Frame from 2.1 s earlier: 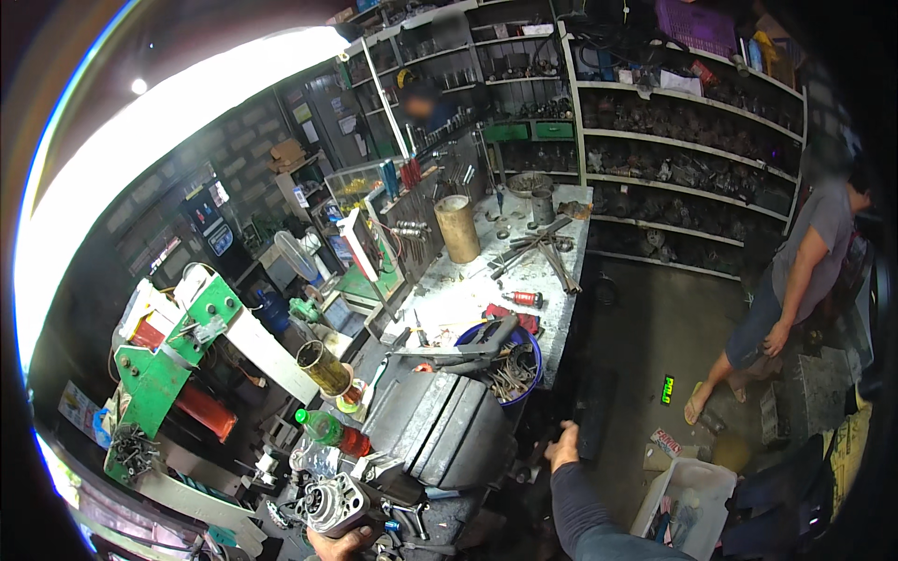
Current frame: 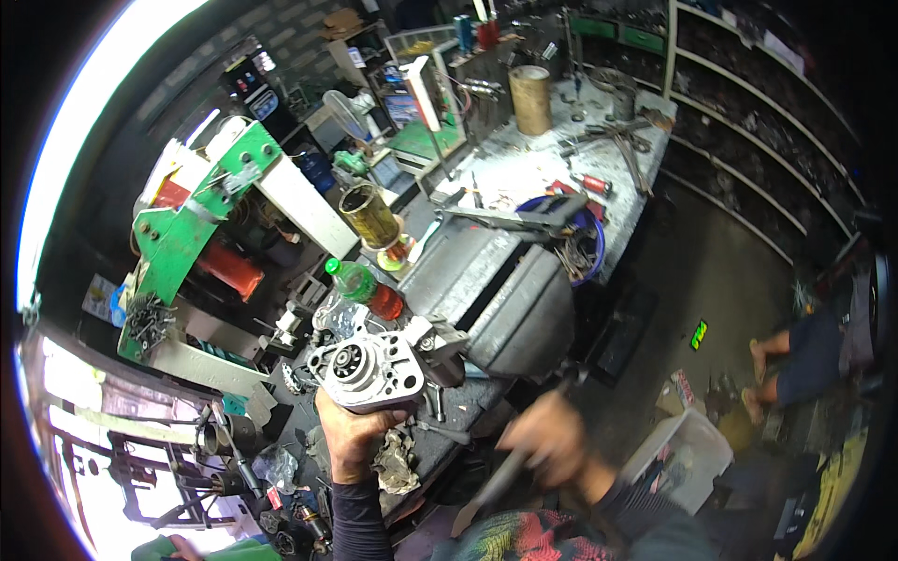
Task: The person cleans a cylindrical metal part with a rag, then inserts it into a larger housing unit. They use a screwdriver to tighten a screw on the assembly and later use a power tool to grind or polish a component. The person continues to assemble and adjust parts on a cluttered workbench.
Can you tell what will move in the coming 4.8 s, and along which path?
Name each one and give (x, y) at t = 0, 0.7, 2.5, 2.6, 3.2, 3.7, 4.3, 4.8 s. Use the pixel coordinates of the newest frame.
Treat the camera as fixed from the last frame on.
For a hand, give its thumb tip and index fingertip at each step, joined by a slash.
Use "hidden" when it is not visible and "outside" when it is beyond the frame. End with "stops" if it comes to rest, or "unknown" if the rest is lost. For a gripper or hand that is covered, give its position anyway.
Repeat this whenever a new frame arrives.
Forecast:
silver starter motor: (365, 367) (381, 357) (399, 377) (402, 378) (415, 368) (395, 373) (399, 369) (385, 399)
steel vise handle: (514, 463) (614, 308) (618, 316) (632, 299) (626, 306) (550, 422) (629, 309) (622, 307)
left hand: (398, 417)/(379, 361) (413, 410)/(390, 358) (439, 421)/(404, 372) (444, 420)/(407, 372) (461, 404)/(429, 365) (433, 394)/(405, 353) (454, 399)/(404, 349) (437, 413)/(376, 371)
right hand: (544, 435)/(532, 428) (630, 323)/(599, 322) (616, 355)/(599, 350) (657, 286)/(627, 281) (646, 295)/(639, 281) (548, 429)/(539, 426) (623, 284)/(621, 278) (616, 290)/(621, 293)

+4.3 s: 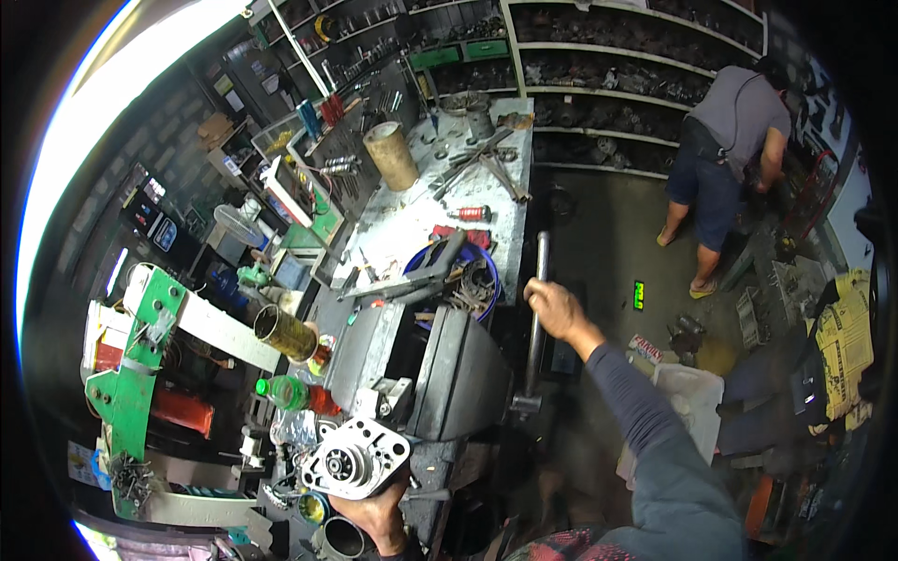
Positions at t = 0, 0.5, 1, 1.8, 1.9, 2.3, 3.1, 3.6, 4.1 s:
silver starter motor: (352, 459) (356, 488) (366, 527) outside outside outside (354, 440) stops
steel vise handle: (537, 320) (533, 320) (543, 329) (541, 335) (541, 336) (539, 344) (540, 339) (540, 339) hidden
red-handled impact driver: (471, 213) (471, 213) (471, 213) (471, 213) (471, 213) (471, 213) (471, 213) (473, 222) (525, 185)
red rag: (463, 234) (463, 234) (463, 234) (463, 234) (463, 234) (463, 234) (463, 234) (463, 234) (443, 246)
left hand: (404, 469)/(345, 441) (399, 485)/(332, 468) (357, 502)/(340, 482) (475, 550)/(490, 548) (499, 544)/(514, 542) (566, 472)/(573, 479) (464, 309)/(431, 303) (427, 314)/(407, 308) (467, 238)/(459, 229)
right hand: (524, 299)/(521, 293) (524, 305)/(530, 306) (532, 311)/(539, 313) (532, 323)/(541, 325) (533, 326)/(541, 329) (535, 334)/(538, 339) (538, 230)/(537, 231) (484, 229)/(483, 230) (532, 186)/(527, 195)

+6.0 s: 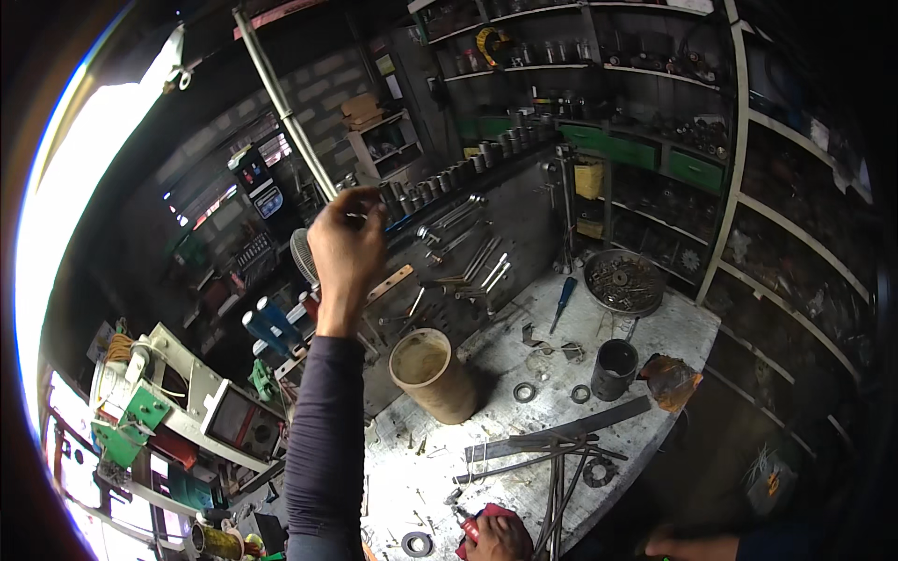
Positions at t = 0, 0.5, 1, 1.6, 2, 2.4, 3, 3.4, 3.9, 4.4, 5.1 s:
red-handled impact driver: (470, 529) (468, 523) (465, 523) (465, 524) (464, 522) (461, 518) outside outside outside outside outside
steel socket with bit: hidden hidden hidden hidden (415, 210) (435, 486) outside outside outside outside outside
left hand: (374, 209)/(370, 196) (391, 170)/(392, 153) (389, 186)/(394, 179) (407, 194)/(406, 192) (420, 217)/(422, 210) (420, 476)/(437, 477) outside outside outside unknown
right hand: (470, 536)/(469, 523) (469, 534)/(469, 521) (466, 534)/(472, 522) (464, 535)/(470, 519) (465, 532)/(472, 518) (463, 532)/(468, 515) outside outside outside unknown

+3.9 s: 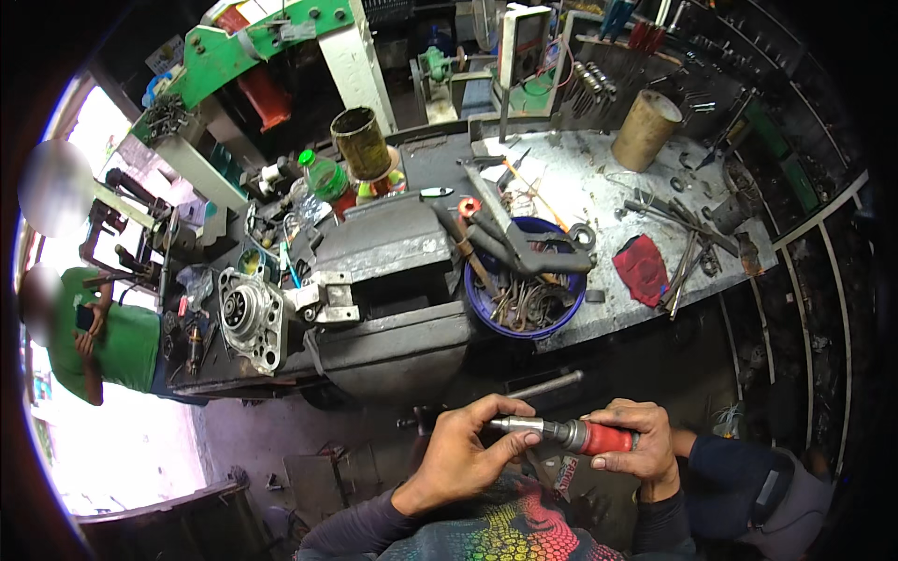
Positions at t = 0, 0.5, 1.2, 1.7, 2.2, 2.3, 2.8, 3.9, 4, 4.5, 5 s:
red-handled impact driver: (595, 438) (461, 483) (354, 418) (331, 386) (329, 371) (331, 370) (325, 363) (290, 327) stops
steel socket with bit: (519, 425) (408, 459) (337, 391) (327, 355) (324, 343) (326, 342) (320, 335) (286, 305) stops
dirty beige rag: hidden (239, 340) (259, 333) (224, 344) (237, 285) (211, 279) (220, 265) (224, 274) stops
blue jar of yellow grease: (255, 262) (255, 262) (255, 262) (255, 262) (255, 262) (255, 262) (255, 262) (257, 257) (254, 255) (239, 261) (236, 261)
blue-handled claw hammer: hidden hidden (333, 284) (333, 284) (333, 284) (333, 284) (333, 284) (333, 284) (333, 284) (335, 296) (338, 315)
left hand: (534, 440)/(530, 416) (405, 481)/(419, 454) (274, 351)/(263, 345) (239, 372)/(234, 367) (245, 301)/(235, 290) (220, 288)/(214, 283) (223, 281)/(209, 271) (256, 287)/(258, 248) (259, 292)/(262, 246) (257, 296)/(246, 257) (229, 291)/(220, 271)
right hand: (590, 471)/(589, 423) (457, 512)/(463, 471) (352, 430)/(370, 413) (327, 393)/(343, 382) (326, 380)/(340, 367) (327, 380)/(342, 368) (319, 373)/(336, 362) (290, 345)/(297, 326) (286, 347)/(290, 329) (344, 332)/(355, 320) (334, 353)/(349, 342)

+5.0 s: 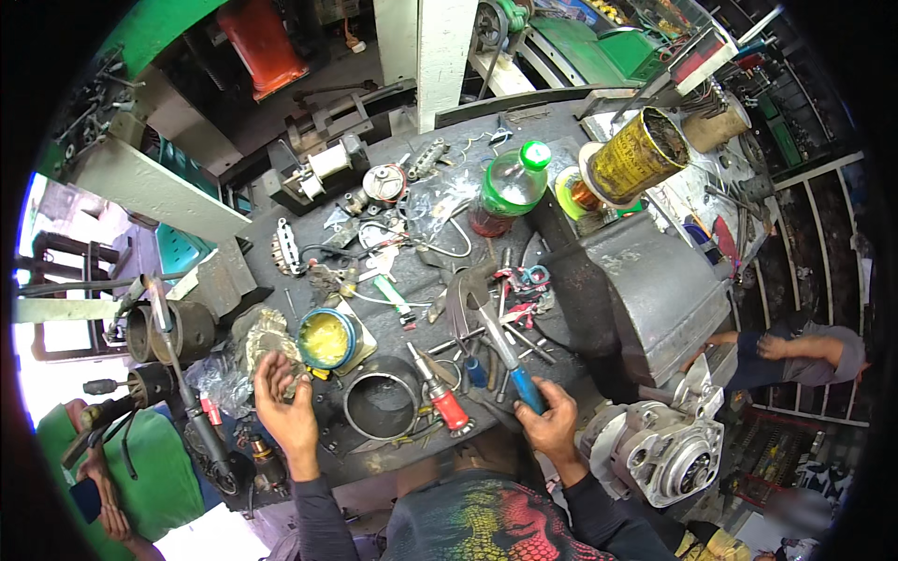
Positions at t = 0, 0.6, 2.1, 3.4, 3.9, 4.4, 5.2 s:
blue-handled claw hammer: (508, 358) (471, 351) (471, 351) (444, 365) (802, 350) (792, 258) (780, 422)
red-handled pliers: (515, 297) (508, 297) (405, 342) (405, 342) (405, 342) (405, 342) hidden
left hand: (305, 379)/(273, 352) (480, 405)/(479, 382) (468, 442)/(469, 417) (362, 391)/(360, 356) (455, 239)/(462, 202) (627, 266)/(628, 253) (679, 370)/(689, 356)
right hand: (516, 404)/(527, 383) (512, 329)/(523, 297) (516, 312)/(513, 301) (436, 329)/(474, 290) (775, 356)/(822, 279) (788, 242)/(817, 184) (784, 407)/(777, 377)

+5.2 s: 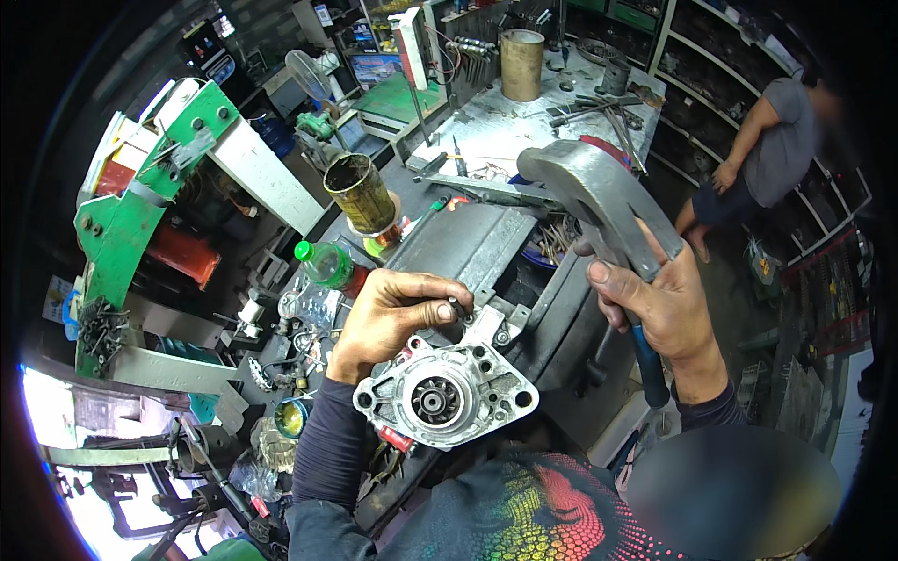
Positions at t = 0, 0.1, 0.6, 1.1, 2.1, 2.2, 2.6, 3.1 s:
red-handled impact driver: (394, 439) (394, 439) (394, 439) (394, 439) (394, 439) (394, 439) (391, 429) (374, 407)
blue-handled claw hammer: (629, 280) (633, 290) (628, 292) (592, 273) (581, 237) (625, 236) (672, 298) (680, 338)
left hand: (456, 316)/(467, 298) (455, 317)/(466, 300) (463, 317)/(474, 298) (470, 324)/(480, 306) (471, 318)/(484, 293) (423, 309)/(431, 276) (417, 452)/(422, 441) (360, 423)/(364, 396)
right hand: (589, 264)/(579, 240) (603, 275)/(594, 241) (579, 313)/(579, 265) (537, 308)/(530, 263) (543, 281)/(551, 257) (587, 266)/(591, 250) (652, 291)/(648, 282) (670, 325)/(666, 313)

